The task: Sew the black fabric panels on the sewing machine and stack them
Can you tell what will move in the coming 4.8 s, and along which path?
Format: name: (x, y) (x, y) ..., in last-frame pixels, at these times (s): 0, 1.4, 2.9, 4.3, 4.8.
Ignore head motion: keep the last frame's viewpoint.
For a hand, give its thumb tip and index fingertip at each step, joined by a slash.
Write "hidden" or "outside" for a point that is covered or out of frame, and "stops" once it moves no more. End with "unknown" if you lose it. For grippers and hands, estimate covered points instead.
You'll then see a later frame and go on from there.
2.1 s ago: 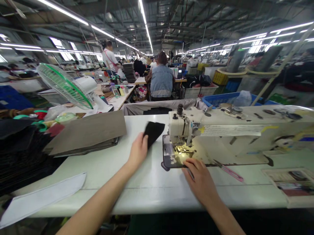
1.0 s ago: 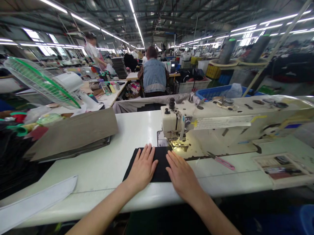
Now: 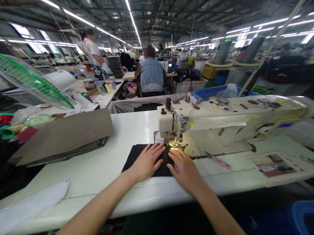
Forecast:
folded black fabric panel: (151, 160) (147, 137) (128, 147) hidden hidden
left hand: (162, 160)/(166, 148) (160, 150)/(166, 144) (120, 154)/(126, 148) (97, 136)/(103, 140) (108, 132)/(106, 128)
right hand: (170, 164)/(167, 154) (171, 161)/(167, 153) (159, 164)/(156, 159) (164, 167)/(164, 168) (164, 167)/(164, 168)

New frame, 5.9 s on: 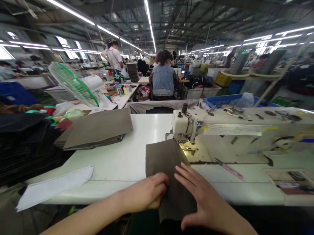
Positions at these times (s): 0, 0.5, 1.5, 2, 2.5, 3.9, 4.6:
black panel with grey-brown backing: (169, 178) (168, 159) (168, 167) (171, 173) (169, 168) (171, 168) (171, 169)
left hand: (163, 196)/(166, 200) (153, 151)/(156, 158) (144, 171)/(143, 174) (152, 162)/(148, 169) (149, 157)/(147, 162) (150, 160)/(147, 165) (151, 160)/(148, 165)
right hand: (182, 226)/(175, 178) (186, 165)/(183, 164) (199, 185)/(189, 168) (184, 166)/(186, 159) (182, 167)/(179, 163) (187, 163)/(182, 162) (187, 163)/(182, 161)

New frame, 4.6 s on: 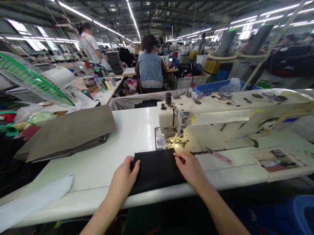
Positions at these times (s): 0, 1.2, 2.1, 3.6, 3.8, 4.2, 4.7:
black panel with grey-brown backing: (157, 170) (158, 172) (154, 170) (148, 153) (149, 146) (146, 135) (145, 134)
left hand: (138, 161)/(135, 166) (134, 162)/(135, 165) (156, 173)/(155, 156) (165, 177)/(173, 166) (164, 167)/(170, 157) (163, 150)/(167, 142) (162, 149)/(166, 140)
right hand: (177, 157)/(172, 156) (176, 159)/(173, 159) (174, 170)/(168, 162) (175, 170)/(170, 163) (173, 160)/(169, 156) (170, 149)/(168, 146) (172, 155)/(169, 149)

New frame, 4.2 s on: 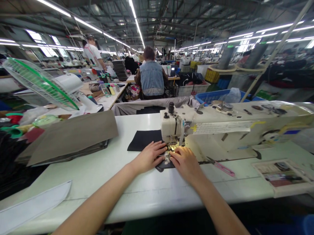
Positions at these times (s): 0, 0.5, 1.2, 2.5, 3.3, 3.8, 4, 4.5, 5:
black panel with grey-brown backing: (148, 142) (147, 140) (141, 153) (145, 163) (157, 167) (156, 172) (155, 172) (153, 166) (153, 165)
left hand: (164, 158)/(169, 150) (163, 157)/(168, 148) (158, 167)/(158, 154) (150, 180)/(160, 163) (145, 177)/(149, 172) (157, 181)/(158, 163) (169, 176)/(169, 158) (168, 172)/(169, 154) (166, 172)/(168, 154)
right hand: (172, 157)/(170, 154) (174, 163)/(170, 157) (179, 169)/(177, 162) (186, 172)/(183, 174) (183, 166)/(184, 174) (171, 173)/(168, 161) (175, 173)/(171, 162) (171, 168)/(168, 158) (172, 171)/(168, 160)

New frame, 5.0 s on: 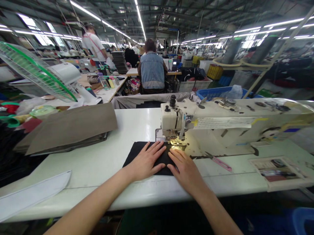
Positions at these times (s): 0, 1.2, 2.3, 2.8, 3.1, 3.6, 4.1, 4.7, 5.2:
black panel with grey-brown backing: (152, 158) (147, 134) (146, 135) (144, 135) (142, 107) hidden hidden hidden hidden
black panel with grey-brown backing: (74, 127) (74, 127) (74, 127) (74, 127) (74, 127) (75, 129) (69, 117) (149, 157) (148, 157)
left hand: (165, 165)/(167, 148) (162, 150)/(167, 143) (162, 152)/(168, 145) (156, 147)/(155, 143) (144, 141)/(143, 129) (104, 130)/(105, 132) (70, 113)/(65, 116) (145, 178)/(147, 183) (143, 179)/(145, 182)
right hand: (170, 164)/(167, 154) (170, 158)/(168, 151) (171, 166)/(170, 154) (171, 165)/(170, 154) (170, 165)/(169, 154) (170, 168)/(170, 155) (170, 167)/(170, 155) (165, 211)/(166, 173) (153, 186)/(150, 184)

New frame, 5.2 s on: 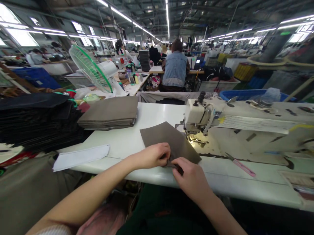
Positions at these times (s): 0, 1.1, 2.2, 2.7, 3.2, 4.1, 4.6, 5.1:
black panel with grey-brown backing: (169, 144) (172, 149) (170, 149) (174, 151) (193, 180) (179, 154) (172, 158) (174, 154)
grey-brown fabric panel: hidden hidden (159, 152) hidden hidden (112, 107) stops
left hand: (165, 160)/(167, 163) (158, 166)/(158, 171) (164, 154)/(162, 163) unknown
right hand: (173, 167)/(170, 165) (169, 159)/(170, 166) (168, 157)/(167, 168) (200, 154)/(195, 151) (209, 151)/(208, 159) (224, 161)/(222, 160) (194, 169)/(191, 169) (191, 150)/(192, 144)

